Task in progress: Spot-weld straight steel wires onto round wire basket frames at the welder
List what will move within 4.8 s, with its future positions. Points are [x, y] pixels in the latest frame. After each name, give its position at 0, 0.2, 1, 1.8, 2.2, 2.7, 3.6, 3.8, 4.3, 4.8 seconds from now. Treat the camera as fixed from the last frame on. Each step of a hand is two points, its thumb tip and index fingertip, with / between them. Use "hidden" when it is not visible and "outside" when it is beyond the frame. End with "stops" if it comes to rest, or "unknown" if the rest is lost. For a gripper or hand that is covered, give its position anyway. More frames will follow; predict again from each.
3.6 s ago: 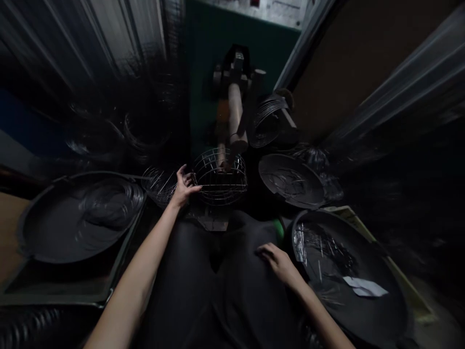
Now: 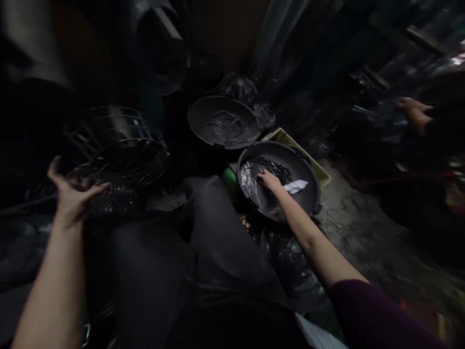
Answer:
round wire basket frame: [116, 150] [126, 180] [139, 195] [133, 187] [135, 189] [135, 189] [129, 176] [128, 176] [121, 174] [116, 159]
straight steel wires: hidden [268, 181] [150, 197] [145, 192] [146, 194] [147, 192] [137, 177] [135, 174] [140, 159] [171, 155]
left hand: [117, 193]/[67, 157] [101, 205]/[46, 178] [135, 216]/[120, 188] [129, 209]/[111, 180] [130, 210]/[114, 181] [129, 210]/[113, 180] [123, 194]/[105, 163] [119, 190]/[103, 159] [113, 179]/[95, 149] [103, 171]/[54, 125]
right hand: [264, 183]/[260, 177] [262, 178]/[263, 174] [155, 207]/[142, 195] [145, 204]/[142, 185] [151, 198]/[142, 189] [153, 197]/[141, 187] [140, 182]/[131, 174] [137, 177]/[129, 169] [135, 161]/[142, 158] [161, 157]/[171, 162]

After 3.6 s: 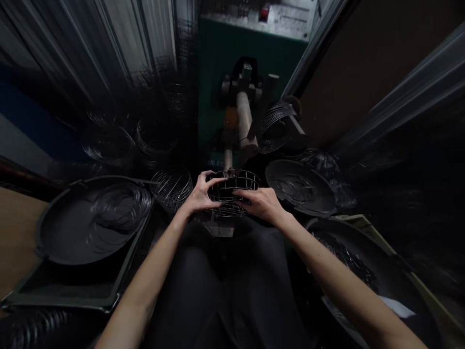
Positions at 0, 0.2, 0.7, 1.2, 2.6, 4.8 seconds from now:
round wire basket frame: [232, 193] [232, 192] [228, 190] [229, 179] [235, 201] [229, 183]
straight steel wires: [236, 196] [235, 193] [244, 185] [270, 193] [235, 207] hidden
left hand: [223, 202]/[225, 179] [222, 199]/[225, 176] [223, 190]/[223, 169] [220, 183]/[213, 150] [219, 212]/[228, 189] [214, 193]/[199, 167]
right hand: [237, 200]/[233, 192] [236, 196]/[233, 188] [242, 185]/[244, 185] [266, 192]/[263, 197] [237, 211]/[230, 204] unknown

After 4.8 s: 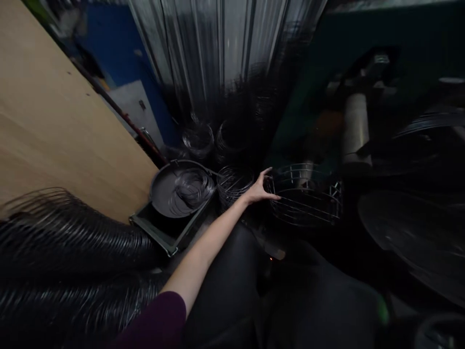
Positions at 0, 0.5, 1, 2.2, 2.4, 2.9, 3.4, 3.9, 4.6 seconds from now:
round wire basket frame: [304, 194] [301, 241] [292, 237] [309, 229] [309, 234] [307, 217] [311, 212] [305, 209] [307, 193]
straight steel wires: hidden hidden hidden [351, 283] [315, 242] [307, 224] [312, 215] [324, 213] [374, 217]
left hand: [283, 199]/[271, 168] [276, 244]/[277, 205] [277, 239]/[278, 211] [293, 238]/[302, 215] [291, 240]/[305, 222] [294, 223]/[302, 200] [298, 217]/[305, 192] [299, 207]/[305, 184] [295, 195]/[295, 158]

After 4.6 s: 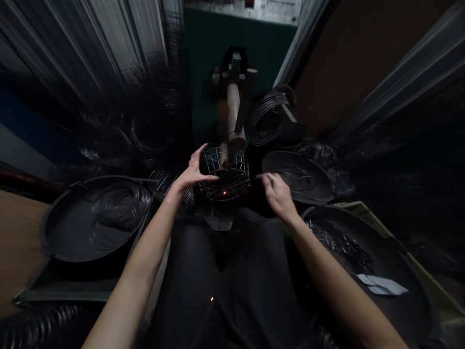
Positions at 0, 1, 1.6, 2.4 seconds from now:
round wire basket frame: [225, 174] [227, 198] [229, 187] [226, 180]
straight steel wires: [262, 176] [228, 201] [230, 188] [235, 175]
left hand: [216, 180]/[207, 149] [218, 210]/[221, 187] [221, 196]/[222, 174] [221, 180]/[218, 159]
right hand: [261, 177]/[256, 182] [228, 206]/[226, 197] [234, 193]/[228, 187] [237, 175]/[237, 174]

